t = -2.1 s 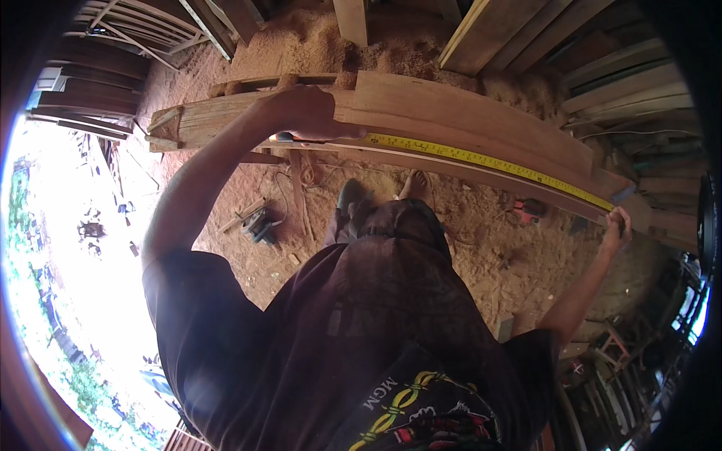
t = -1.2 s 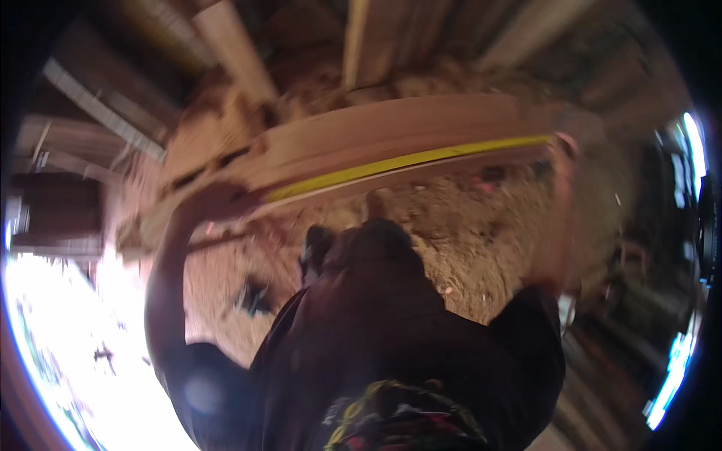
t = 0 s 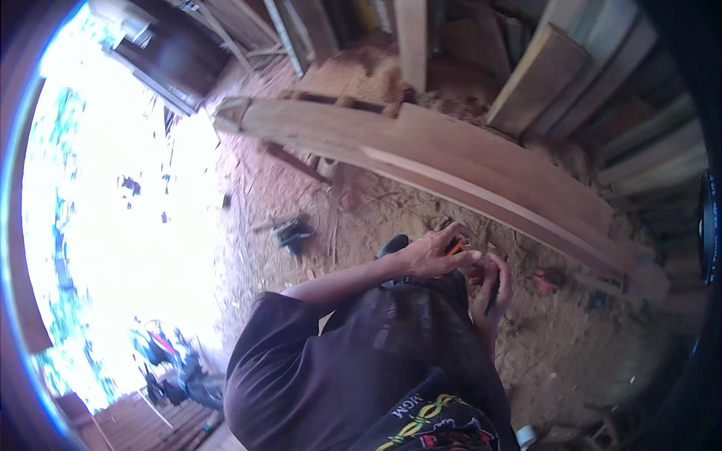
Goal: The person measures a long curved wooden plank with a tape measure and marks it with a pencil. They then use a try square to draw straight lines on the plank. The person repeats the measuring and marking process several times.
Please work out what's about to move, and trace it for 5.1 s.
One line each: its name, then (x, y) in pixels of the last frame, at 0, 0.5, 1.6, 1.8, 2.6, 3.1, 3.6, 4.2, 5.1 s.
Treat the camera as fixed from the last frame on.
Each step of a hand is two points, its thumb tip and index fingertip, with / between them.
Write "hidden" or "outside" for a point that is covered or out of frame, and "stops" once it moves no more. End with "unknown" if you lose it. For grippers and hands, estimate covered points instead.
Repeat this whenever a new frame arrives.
orange and black tape measure: (457, 245) (415, 244) (611, 253) (610, 257) (623, 262) stops
black pencil: (493, 293) hidden (613, 266) (615, 267) (624, 273) (604, 286) (596, 273) hidden hidden
reddish wooden plank: (496, 189) (496, 189) (496, 189) (496, 189) (502, 189) (504, 184) (506, 172) (503, 187) (513, 189)
reddish wooden plank: (485, 205) (485, 205) (485, 205) (485, 205) (502, 212) (497, 207) stops
left hand: (473, 255)/(465, 235) (423, 243)/(418, 231) (504, 243)/(496, 236) (452, 209)/(441, 200) (337, 115)/(334, 104) (349, 137)/(351, 134) (356, 155)/(353, 127) (372, 176)/(355, 154) (379, 152)/(374, 144)
right hand: (492, 265)/(488, 253) (419, 276)/(426, 253) (615, 256)/(616, 259) (613, 262)/(617, 265) (625, 259)/(620, 257) (603, 274)/(607, 265) (597, 267)/(605, 260) (609, 273)/(613, 265) (616, 269)/(613, 267)

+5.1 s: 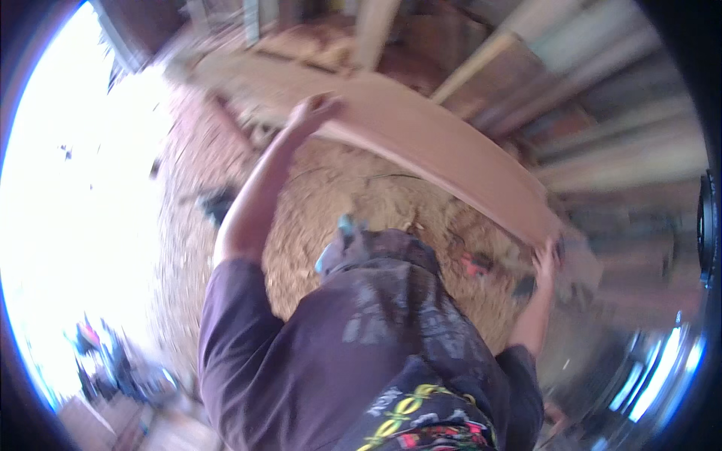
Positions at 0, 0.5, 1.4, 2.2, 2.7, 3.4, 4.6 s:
reddish wooden plank: (451, 158) (463, 166) (461, 179) (434, 152) (449, 134) (438, 167) (443, 170)
left hand: (327, 106)/(322, 101) (404, 116)/(405, 81) (460, 209)/(486, 173) (497, 194)/(498, 181) (498, 182)/(498, 166) (469, 202)/(492, 178) (434, 182)/(463, 143)
right hand: (551, 240)/(547, 241) (505, 247)/(502, 242) (528, 249)/(545, 239) (551, 243)/(555, 219) (553, 234)/(560, 215) (525, 253)/(547, 240) (523, 243)/(547, 238)

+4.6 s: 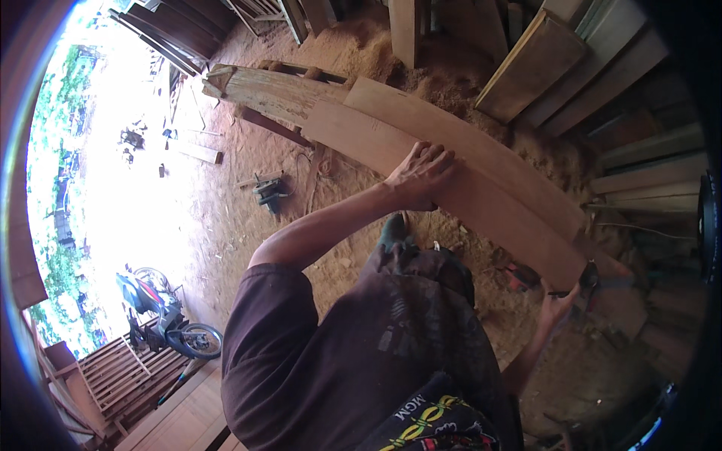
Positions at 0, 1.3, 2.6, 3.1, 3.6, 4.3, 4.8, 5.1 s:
reddish wooden plank: (457, 186) (477, 170) (470, 205) (474, 187) (471, 183) (459, 173) (458, 170) (470, 173)
left hand: (433, 202)/(464, 160) (342, 124)/(326, 105) (310, 95)/(312, 116) (310, 113)/(323, 106) (344, 136)/(333, 118) (329, 132)/(337, 116) (343, 152)/(319, 128) (344, 146)/(326, 121)
right hand: (546, 278)/(579, 277) (621, 302)/(609, 289) (609, 379)/(612, 357) (625, 324)/(619, 309) (596, 267)/(597, 275) stops

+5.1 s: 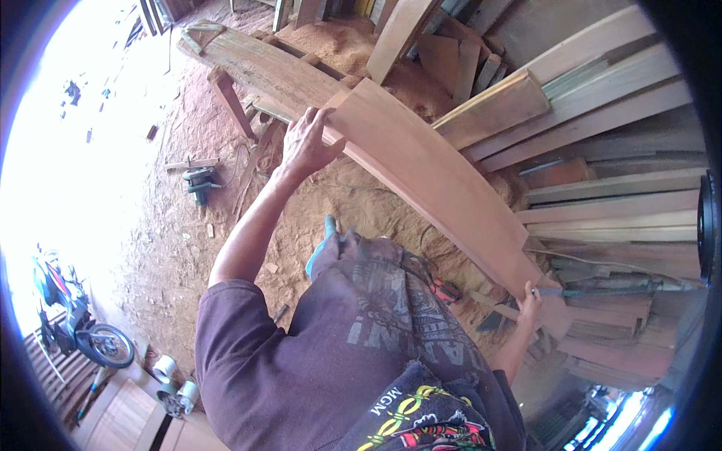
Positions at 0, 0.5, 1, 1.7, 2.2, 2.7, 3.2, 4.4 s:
reddish wooden plank: (446, 189) (444, 189) (437, 199) (442, 195) (452, 198) (451, 199) (449, 200) (476, 226)
left hand: (343, 139)/(332, 109) (365, 116)/(358, 82) (327, 129)/(319, 113) (291, 109)/(290, 85) (292, 109)/(297, 86) (292, 107)/(292, 85) (293, 108)/(289, 87) (432, 214)/(484, 189)
right hand: (529, 280)/(530, 283) (528, 281)/(529, 283) (525, 279)/(524, 283) (500, 283)/(508, 281) (492, 277)/(498, 282) (493, 277)/(501, 280) (497, 279)/(499, 284) (488, 273)/(500, 276)

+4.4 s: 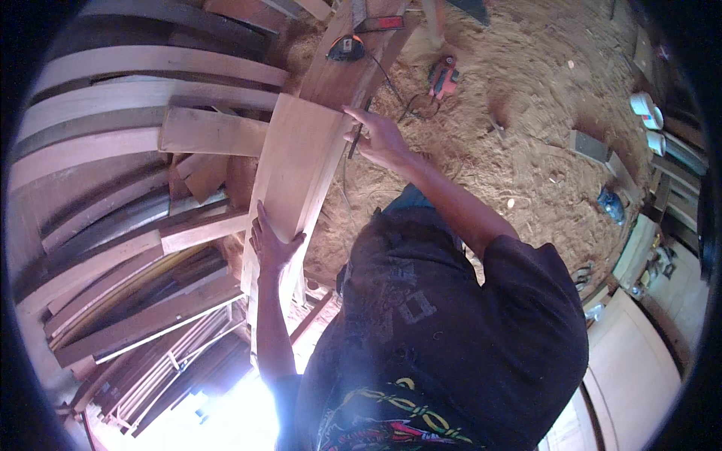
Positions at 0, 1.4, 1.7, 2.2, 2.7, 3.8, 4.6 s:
black pencil: (359, 129) (361, 114) (360, 112) (367, 114) (355, 95) hidden hidden
reddish wooden plank: (291, 197) (288, 203) (287, 204) (288, 208) (294, 212) (285, 214) (284, 219)
left hand: (303, 236)/(257, 201) (304, 237)/(261, 203) (303, 233)/(257, 201) (301, 234)/(255, 213) (269, 318)/(267, 323) (269, 283)/(284, 288) (277, 288)/(285, 291)
right hand: (346, 138)/(348, 110) (353, 124)/(348, 112) (353, 124)/(355, 112) (358, 123)/(356, 111) (337, 104)/(350, 97) (335, 48)/(355, 39) (327, 57)/(356, 39)

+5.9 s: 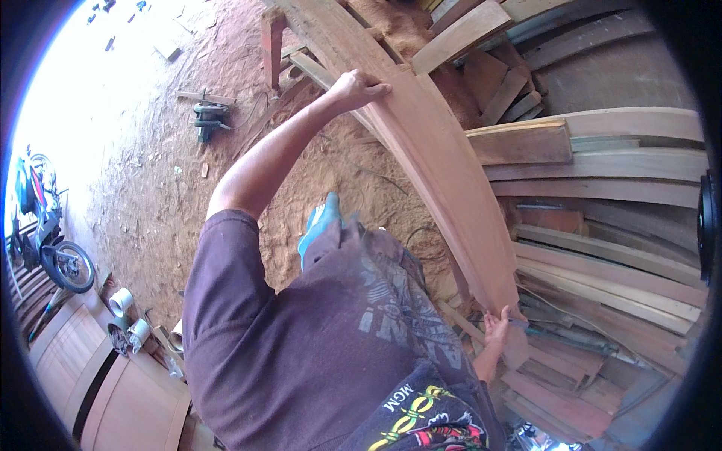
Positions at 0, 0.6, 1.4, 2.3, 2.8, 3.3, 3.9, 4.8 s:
black pencil: hidden hidden hidden (454, 309) (465, 306) (465, 303) (469, 301) (490, 325)
reddish wooden plank: (453, 192) (447, 196) (444, 201) (410, 174) (432, 185) (432, 185) (438, 180) (435, 172)
reddish wooden plank: (437, 204) (435, 207) (435, 210) (398, 188) (432, 212) (431, 211) (433, 211) hidden
left hand: (390, 90)/(384, 87) (363, 115)/(365, 99) (365, 121)/(372, 106) (339, 96)/(333, 89) (344, 94)/(343, 79) (343, 91)/(342, 82) (339, 71)/(346, 63) (351, 144)/(348, 132)
right hand: (509, 306)/(502, 308) (509, 307)/(500, 310) (508, 313)/(497, 312) (460, 296)/(466, 297) (470, 293)/(476, 291) (468, 293)/(474, 292) (470, 294)/(473, 294) (489, 317)/(497, 323)

